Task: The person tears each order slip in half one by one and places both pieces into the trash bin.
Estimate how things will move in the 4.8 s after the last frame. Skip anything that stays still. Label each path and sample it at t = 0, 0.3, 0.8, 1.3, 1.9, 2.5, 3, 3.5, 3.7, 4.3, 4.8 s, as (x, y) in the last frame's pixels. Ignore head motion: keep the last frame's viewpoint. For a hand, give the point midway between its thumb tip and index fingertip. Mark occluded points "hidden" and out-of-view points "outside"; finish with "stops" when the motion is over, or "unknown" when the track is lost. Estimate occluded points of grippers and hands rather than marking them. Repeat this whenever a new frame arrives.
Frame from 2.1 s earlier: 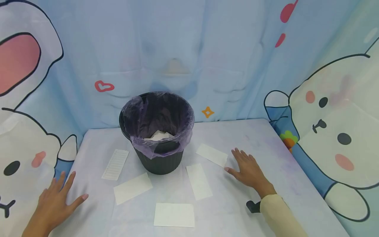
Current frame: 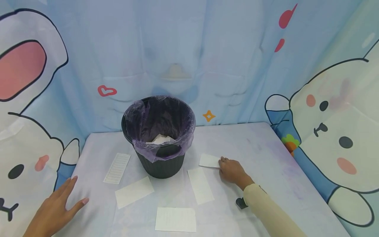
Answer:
white paper order slip: (211, 161) (212, 162) (213, 162) (214, 152) (211, 147) (192, 159) (174, 179) (163, 188) (160, 192) stops
left hand: (97, 187) (97, 187) (99, 186) (108, 182) (121, 173) (139, 172) (156, 176) (169, 183) (175, 187) (171, 192) (169, 191)
right hand: (230, 163) (231, 164) (231, 163) (233, 156) (231, 149) (215, 162) (198, 177) (185, 189) (182, 194) (181, 195) (177, 192)

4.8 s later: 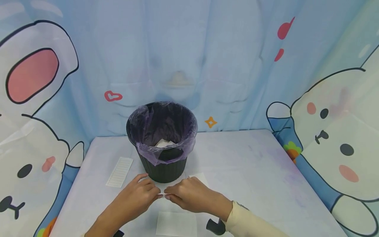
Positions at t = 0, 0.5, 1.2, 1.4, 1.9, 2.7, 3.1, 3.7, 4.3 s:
white paper order slip: (162, 195) (162, 197) (164, 202) (164, 203) (166, 206) (169, 206) (170, 205) (172, 202) (175, 203)
left hand: (170, 194) (172, 195) (173, 199) (173, 200) (171, 201) (177, 195) stops

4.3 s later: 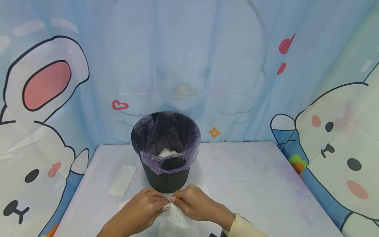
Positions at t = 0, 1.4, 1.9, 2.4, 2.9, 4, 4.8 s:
white paper order slip: (176, 213) (179, 213) (180, 213) (182, 209) (183, 207) (185, 205) (185, 199)
right hand: (184, 201) (185, 198) (186, 196) (187, 194) (188, 193) (190, 189) (193, 189)

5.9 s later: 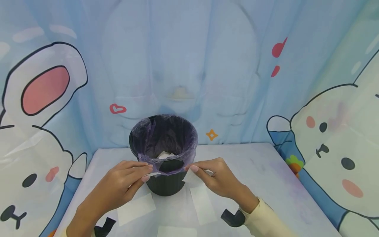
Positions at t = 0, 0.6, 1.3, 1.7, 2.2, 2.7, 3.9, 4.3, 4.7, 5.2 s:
white paper order slip: (188, 169) (182, 146) (176, 144) hidden hidden hidden hidden hidden hidden hidden
white paper order slip: (204, 205) (204, 205) (204, 205) (204, 205) (204, 205) (204, 205) (204, 205) (196, 198) (195, 196) (197, 192)
left hand: (162, 173) (156, 146) (166, 143) (166, 143) (166, 145) (157, 152) (127, 182) (124, 183) (123, 185) (134, 186)
right hand: (199, 168) (193, 136) (186, 133) (186, 134) (192, 134) (210, 151) (210, 201) (210, 202) (212, 200) (212, 196)

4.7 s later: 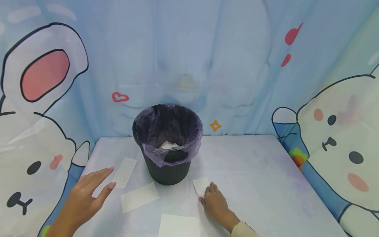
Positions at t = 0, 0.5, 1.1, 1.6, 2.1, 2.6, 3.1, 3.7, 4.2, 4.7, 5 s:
white paper order slip: (202, 189) (203, 185) (193, 197) (186, 217) (186, 218) (183, 207) (181, 203) (177, 207) (179, 215) (183, 215) (185, 214)
left hand: (127, 176) (138, 176) (174, 189) (187, 199) (184, 201) (181, 198) (179, 194) (180, 197) (181, 196) (181, 194) (182, 193)
right hand: (214, 191) (215, 187) (200, 197) (188, 213) (188, 211) (194, 183) (183, 194) (182, 191) (182, 195) stops

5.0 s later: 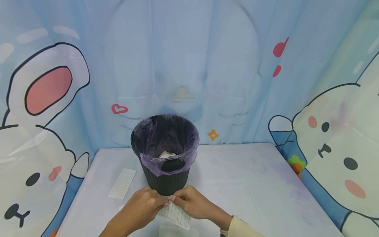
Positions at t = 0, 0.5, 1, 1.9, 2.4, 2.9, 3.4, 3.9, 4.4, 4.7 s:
white paper order slip: (174, 213) (175, 211) (177, 210) (178, 209) (179, 208) (181, 208) stops
right hand: (181, 202) (182, 200) (183, 198) (184, 195) (185, 193) (185, 194) (186, 193) stops

